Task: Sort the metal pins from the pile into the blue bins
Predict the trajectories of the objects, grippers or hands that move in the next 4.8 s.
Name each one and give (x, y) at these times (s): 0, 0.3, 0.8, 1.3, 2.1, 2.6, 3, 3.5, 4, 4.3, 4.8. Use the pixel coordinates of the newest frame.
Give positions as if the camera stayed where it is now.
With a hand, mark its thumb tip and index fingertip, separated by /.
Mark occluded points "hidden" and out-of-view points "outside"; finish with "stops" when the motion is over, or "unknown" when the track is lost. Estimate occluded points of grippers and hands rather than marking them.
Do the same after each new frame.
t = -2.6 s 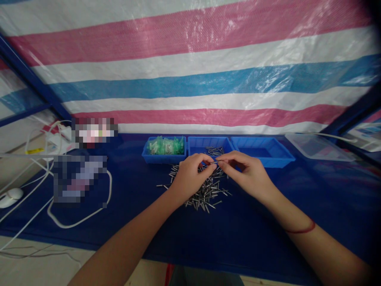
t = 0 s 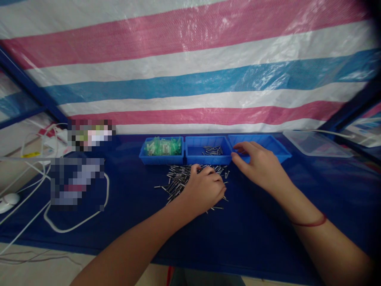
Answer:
small metal pin: hidden hidden hidden hidden (216, 158) (216, 159) (217, 160) (222, 144) hidden hidden hidden
left hand: (226, 188)/(222, 191) (226, 189)/(224, 190) (228, 190)/(225, 192) (228, 190)/(225, 192) (214, 162)/(215, 159) (218, 165)/(220, 166) (218, 166)/(220, 164) (207, 157)/(206, 149) (224, 186)/(232, 182) (229, 188)/(224, 183) (227, 186)/(226, 181)
right hand: (234, 155)/(233, 149) (234, 154)/(233, 149) (233, 155)/(232, 150) (230, 156)/(229, 153) (218, 163)/(215, 166) (219, 163)/(218, 160) (221, 162)/(218, 160) (227, 147)/(226, 146) (229, 154)/(224, 150) (227, 156)/(223, 155) (225, 158)/(221, 158)

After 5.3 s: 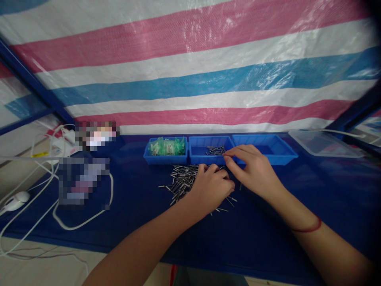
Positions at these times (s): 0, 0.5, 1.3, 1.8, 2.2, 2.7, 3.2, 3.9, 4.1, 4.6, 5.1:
small metal pin: hidden hidden hidden (218, 161) (219, 165) (216, 166) (218, 146) hidden hidden hidden hidden
left hand: (232, 188)/(229, 191) (236, 190)/(241, 186) (234, 178)/(233, 179) (216, 166)/(214, 165) (221, 172)/(218, 171) (216, 170)/(216, 170) (212, 169)/(213, 161) (203, 176)/(202, 180) (218, 204)/(217, 203) (231, 207)/(228, 204) (215, 170)/(219, 167)
right hand: (227, 158)/(224, 161) (233, 155)/(229, 158) (236, 154)/(233, 157) (219, 164)/(218, 168) (220, 164)/(219, 167) (222, 169)/(217, 169) (222, 152)/(222, 151) (240, 192)/(231, 188) (231, 188)/(233, 191) (232, 186)/(234, 189) (220, 182)/(216, 179)

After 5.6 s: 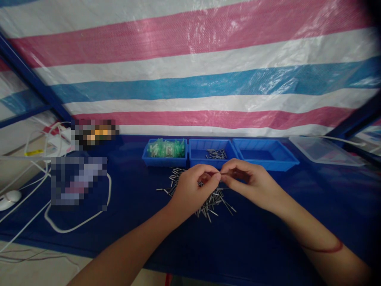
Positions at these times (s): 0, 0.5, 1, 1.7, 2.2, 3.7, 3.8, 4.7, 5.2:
small metal pin: hidden hidden hidden hidden hidden hidden (219, 173) (215, 169) (214, 165)
left hand: (218, 178)/(220, 177) (221, 180)/(220, 180) (218, 175)/(216, 172) (215, 190)/(219, 190) (220, 192)/(215, 191) (224, 187)/(219, 183) (219, 177)/(215, 176) (217, 175)/(215, 177) (211, 167)/(209, 168)
right hand: (222, 178)/(221, 177) (221, 175)/(219, 176) (224, 174)/(220, 173) (226, 158)/(224, 148) (226, 166)/(222, 159) (225, 169)/(221, 167) (224, 168)/(221, 168) (218, 171)/(216, 170) (219, 169)/(215, 169)

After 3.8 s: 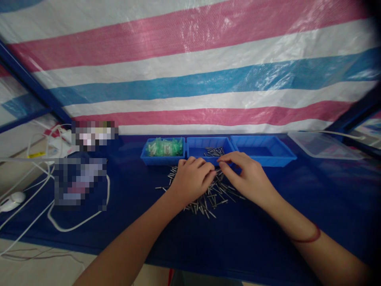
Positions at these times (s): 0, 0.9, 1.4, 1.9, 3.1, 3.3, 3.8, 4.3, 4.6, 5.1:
small metal pin: (216, 170) (212, 167) (210, 163) hidden hidden hidden hidden hidden hidden hidden
left hand: (216, 175)/(213, 174) (213, 173)/(212, 175) (207, 165)/(205, 166) (215, 190)/(216, 187) (222, 193)/(220, 191) (223, 190)/(225, 190) (216, 168)/(216, 169) (215, 168)/(218, 168) (218, 171)/(218, 171) (210, 165)/(210, 167)
right hand: (220, 165)/(217, 165) (214, 168)/(213, 167) (215, 166)/(212, 167) (224, 155)/(221, 154) (219, 167)/(215, 171) (218, 168)/(215, 172) (219, 164)/(216, 166) (217, 164)/(216, 162) (217, 167)/(214, 166) (219, 161)/(216, 161)

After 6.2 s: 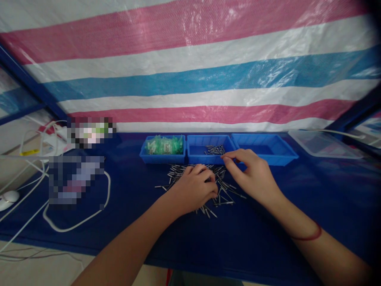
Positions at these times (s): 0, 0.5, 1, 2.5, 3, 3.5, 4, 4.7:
small metal pin: hidden hidden (211, 166) (217, 144) hidden hidden hidden hidden
small metal pin: hidden hidden hidden hidden hidden (219, 172) (215, 165) (213, 168)
left hand: (217, 196)/(215, 195) (213, 192)/(213, 195) (210, 168)/(212, 168) (211, 171)/(211, 162) (222, 203)/(224, 201) (216, 177)/(221, 177) (215, 170)/(216, 169) (217, 173)/(216, 176)
right hand: (227, 160)/(222, 162) (225, 161)/(221, 165) (215, 168)/(213, 168) (221, 154)/(220, 152) (224, 159)/(222, 154) (222, 163)/(218, 167) (217, 167)/(214, 165) (217, 170)/(216, 169)

